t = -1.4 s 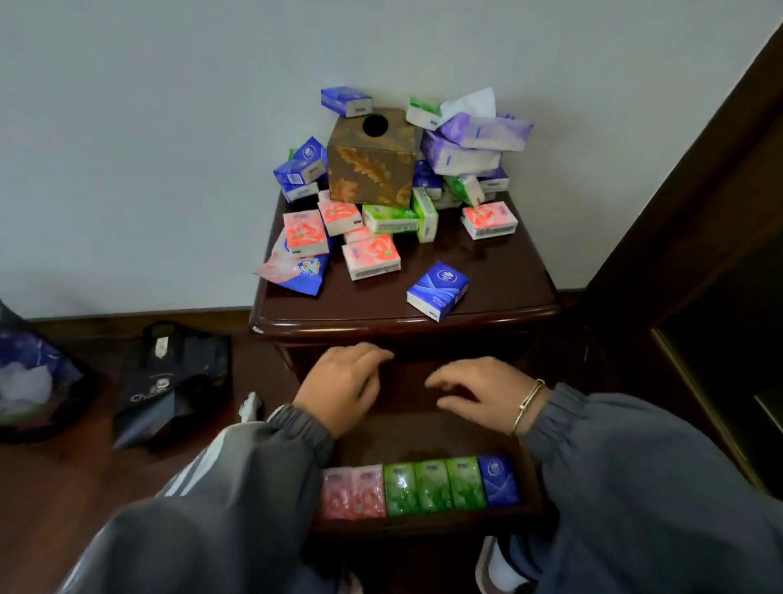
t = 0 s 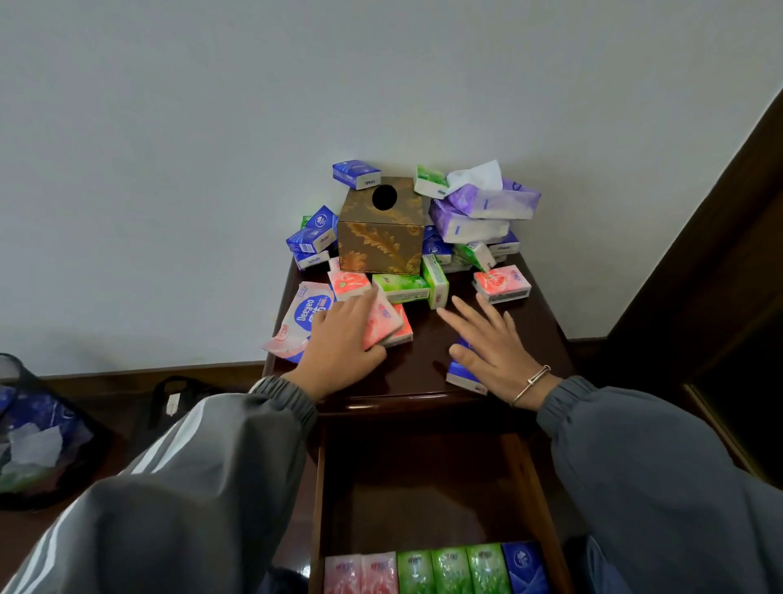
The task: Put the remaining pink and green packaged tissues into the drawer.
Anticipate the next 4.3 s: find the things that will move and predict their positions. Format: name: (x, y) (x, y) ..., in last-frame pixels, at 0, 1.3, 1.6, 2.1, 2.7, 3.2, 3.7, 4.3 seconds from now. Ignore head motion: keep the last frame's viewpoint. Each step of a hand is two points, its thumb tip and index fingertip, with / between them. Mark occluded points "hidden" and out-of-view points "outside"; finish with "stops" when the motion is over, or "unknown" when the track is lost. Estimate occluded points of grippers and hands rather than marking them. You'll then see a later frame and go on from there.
pair of pink tissue packs: (378, 318) (389, 349) (384, 355) (384, 356) (386, 355) (377, 349) (387, 355) (394, 368)
green tissue pack: (434, 280) (434, 280) (433, 271) (445, 290) (402, 304) (444, 279) (447, 324) (457, 329)
green tissue pack: (400, 287) (400, 287) (400, 287) (400, 287) (397, 326) (428, 304) (432, 381) (452, 402)
left hand: (384, 343)/(372, 285) (401, 373)/(386, 320) (395, 380)/(377, 325) (393, 379)/(374, 328) (394, 379)/(376, 328) (396, 370)/(370, 328) (409, 340)/(418, 339) (416, 363)/(425, 348)
right hand: (451, 344)/(439, 306) (458, 282)/(459, 262) (414, 287)/(440, 267) (464, 290)/(452, 275) (401, 302)/(413, 303) (445, 278)/(449, 271) (451, 322)/(453, 322) (472, 326)/(433, 319)

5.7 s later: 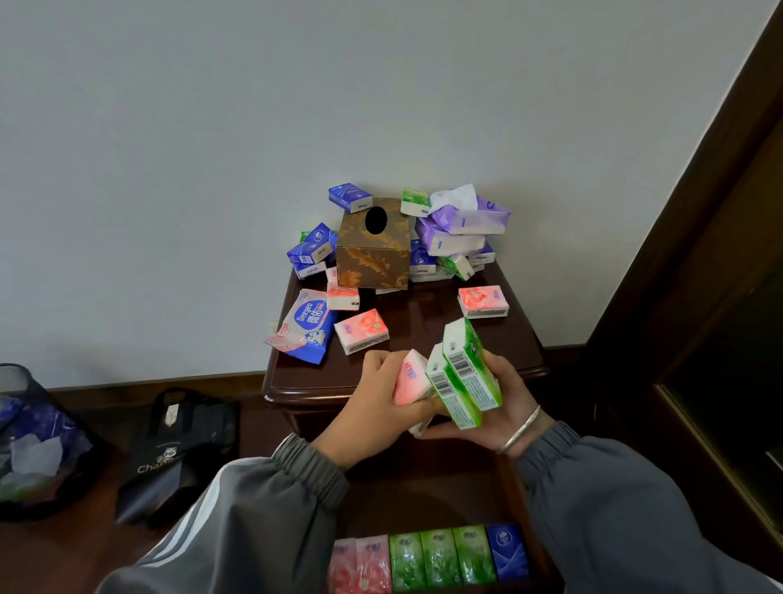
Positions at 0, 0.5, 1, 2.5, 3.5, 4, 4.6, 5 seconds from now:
pair of pink tissue packs: (414, 382) (420, 455) (408, 449) (397, 499) (332, 506) (339, 511) (366, 491) (369, 504)
green tissue pack: (471, 364) (489, 393) (488, 384) (437, 495) (406, 506) stops
green tissue pack: (451, 389) (474, 424) (470, 414) (445, 533) hidden hidden hidden hidden
left hand: (446, 401)/(435, 360) (419, 486)/(442, 419) (412, 465)/(436, 412) (423, 486)/(431, 484) (349, 497)/(323, 494) (356, 503)/(329, 496) (384, 491)/(338, 485) (372, 497)/(360, 471)
right hand: (465, 354)/(417, 357) (463, 375)/(427, 381) (454, 379)/(419, 385) (425, 492)/(426, 500) (412, 509)/(427, 505) (400, 491)/(403, 483) (403, 493)/(405, 485) (408, 495)/(407, 480)

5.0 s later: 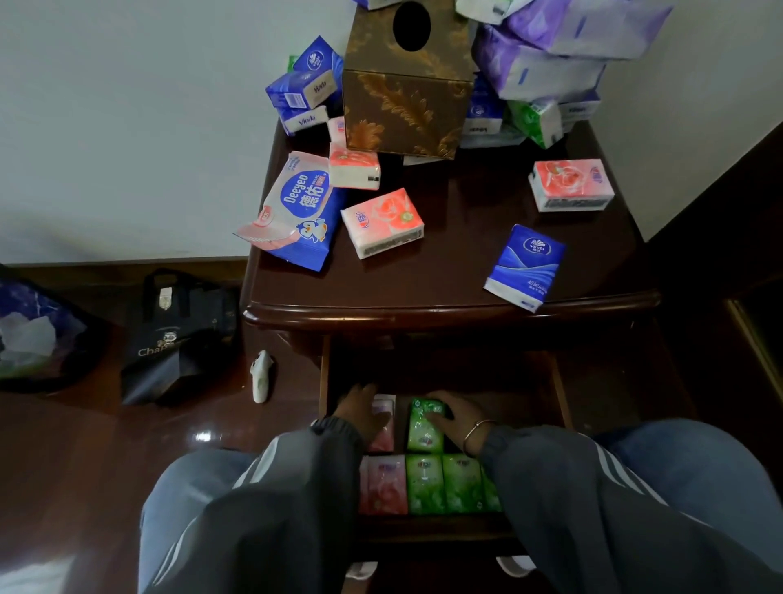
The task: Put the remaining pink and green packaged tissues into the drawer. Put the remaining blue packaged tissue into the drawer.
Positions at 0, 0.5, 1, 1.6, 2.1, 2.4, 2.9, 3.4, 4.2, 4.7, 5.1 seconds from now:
pair of blue tissue packs: (300, 103) (300, 103) (300, 103) (300, 103) (300, 103) (300, 103) (316, 98) (258, 77) (256, 212) (307, 227) (375, 237)
pink tissue pack: (382, 222) (382, 222) (382, 222) (382, 222) (382, 222) (382, 222) (382, 222) (382, 222) (381, 228) (452, 208) (558, 167)
left hand: (386, 413)/(373, 382) (399, 415)/(391, 394) (391, 407)/(376, 388) (373, 352)/(389, 335) (304, 126)/(286, 79) (307, 128)/(281, 64) (305, 116)/(304, 81) (263, 97)/(240, 57) (245, 205)/(230, 195) (293, 218)/(281, 208) (366, 225)/(355, 220)
right hand: (427, 413)/(426, 394) (422, 414)/(419, 394) (423, 424)/(436, 388) (516, 362)/(496, 344) (472, 218)/(502, 171) (475, 235)/(492, 194) (480, 234)/(487, 198) (481, 234)/(485, 201) (388, 257)/(383, 196) (455, 239)/(458, 177) (558, 201)/(566, 153)

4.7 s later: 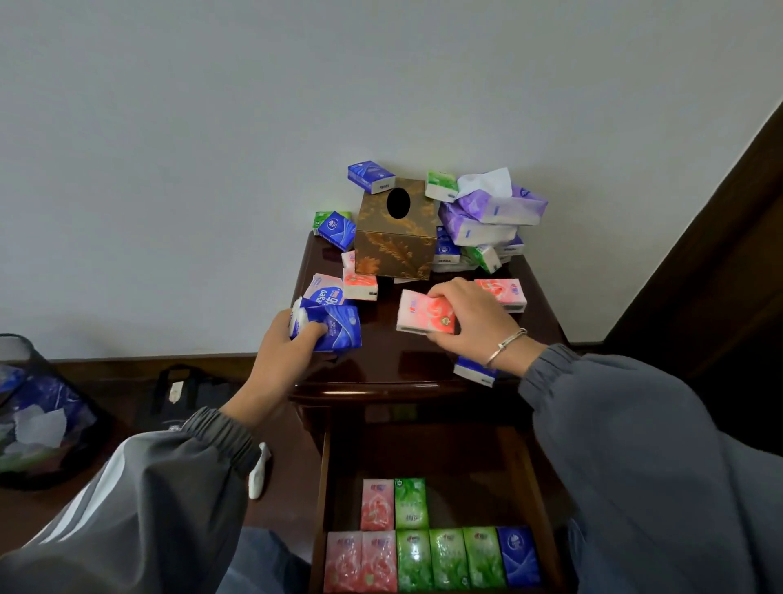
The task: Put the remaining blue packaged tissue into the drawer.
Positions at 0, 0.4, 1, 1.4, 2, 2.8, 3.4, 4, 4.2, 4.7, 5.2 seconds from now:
pair of blue tissue packs: (328, 326) (374, 332) (372, 342) (373, 350) (374, 352) (279, 453) (287, 478) (297, 474) stops
pink tissue pack: (426, 314) (499, 287) (493, 288) (506, 279) (509, 283) (432, 499) (356, 477) (350, 493) stops
pink tissue pack: (502, 294) (502, 294) (485, 304) (497, 299) (497, 297) (408, 518) (338, 489) hidden hidden hidden hidden
left hand: (320, 320)/(311, 313) (368, 324)/(361, 321) (363, 339)/(364, 330) (363, 346)/(363, 342) (366, 348)/(365, 344) (268, 459)/(274, 459) (282, 481)/(290, 487) (295, 476)/(303, 477) stops
right hand: (429, 334)/(429, 294) (500, 309)/(503, 278) (495, 314)/(502, 278) (497, 306)/(523, 275) (504, 312)/(526, 287) (417, 542)/(428, 505) (336, 506)/(372, 481) (346, 492)/(356, 487) (344, 492)/(356, 487) (364, 479)/(365, 472) (375, 501)/(371, 468)

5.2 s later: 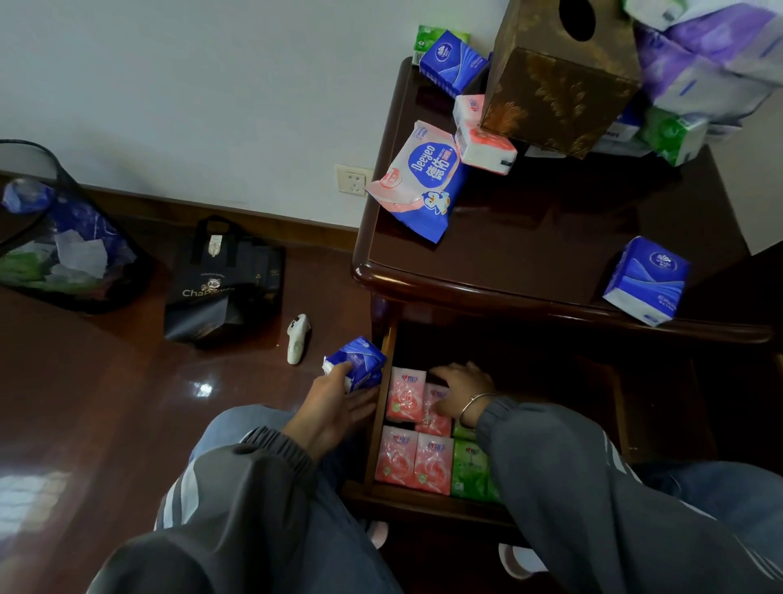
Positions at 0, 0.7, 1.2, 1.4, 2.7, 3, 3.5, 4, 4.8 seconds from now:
pink tissue pack: (406, 394) (416, 400) (411, 401) (410, 403) (435, 403) (434, 395) (411, 377) (403, 400) (407, 404)
right hand: (433, 405)/(430, 370) (440, 381)/(432, 384) (395, 405)/(394, 370) (391, 402)/(395, 371) (413, 387)/(424, 381) (402, 373)/(417, 368) (395, 386)/(405, 346) (409, 400)/(408, 358) (443, 404)/(439, 380)

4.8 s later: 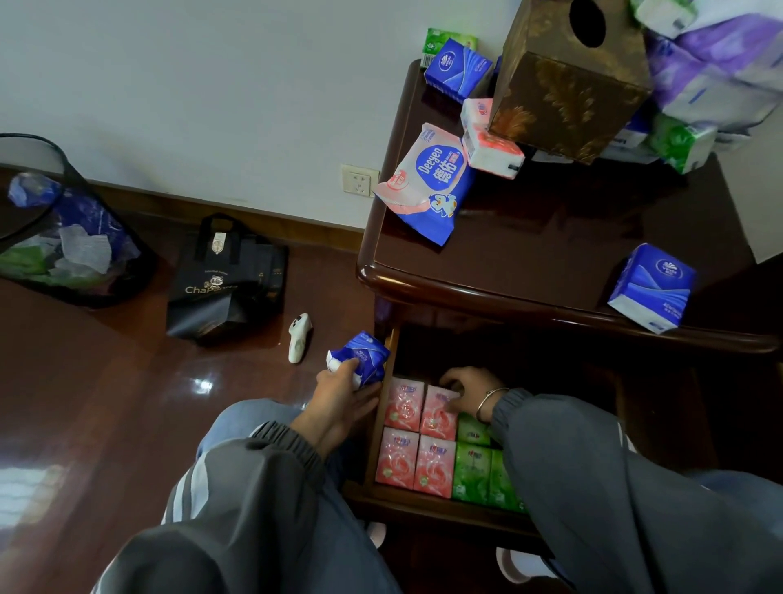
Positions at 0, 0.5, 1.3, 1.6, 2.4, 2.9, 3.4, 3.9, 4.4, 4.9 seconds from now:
green tissue pack: (475, 430) (502, 433) (499, 407) (478, 416) (469, 417) stops
pair of blue tissue packs: (360, 358) (359, 356) (359, 354) (359, 355) (417, 392) (517, 405) (522, 402) (533, 426) (520, 409) (504, 423)
left hand: (361, 361)/(353, 366) (362, 359)/(351, 361) (362, 358)/(351, 367) (360, 360)/(354, 364) (412, 391)/(411, 382) (512, 383)/(495, 390) (532, 395)/(518, 393) (512, 392)/(485, 383) (404, 394)/(392, 394) (403, 393)/(387, 393)
right hand: (444, 407)/(440, 382) (456, 397)/(451, 371) (504, 405)/(500, 381) (473, 411)/(472, 379) (481, 382)/(474, 367) (532, 408)/(547, 408) (534, 402)/(539, 388) (535, 429)/(538, 425) (522, 413)/(529, 416) (515, 423)/(515, 406)

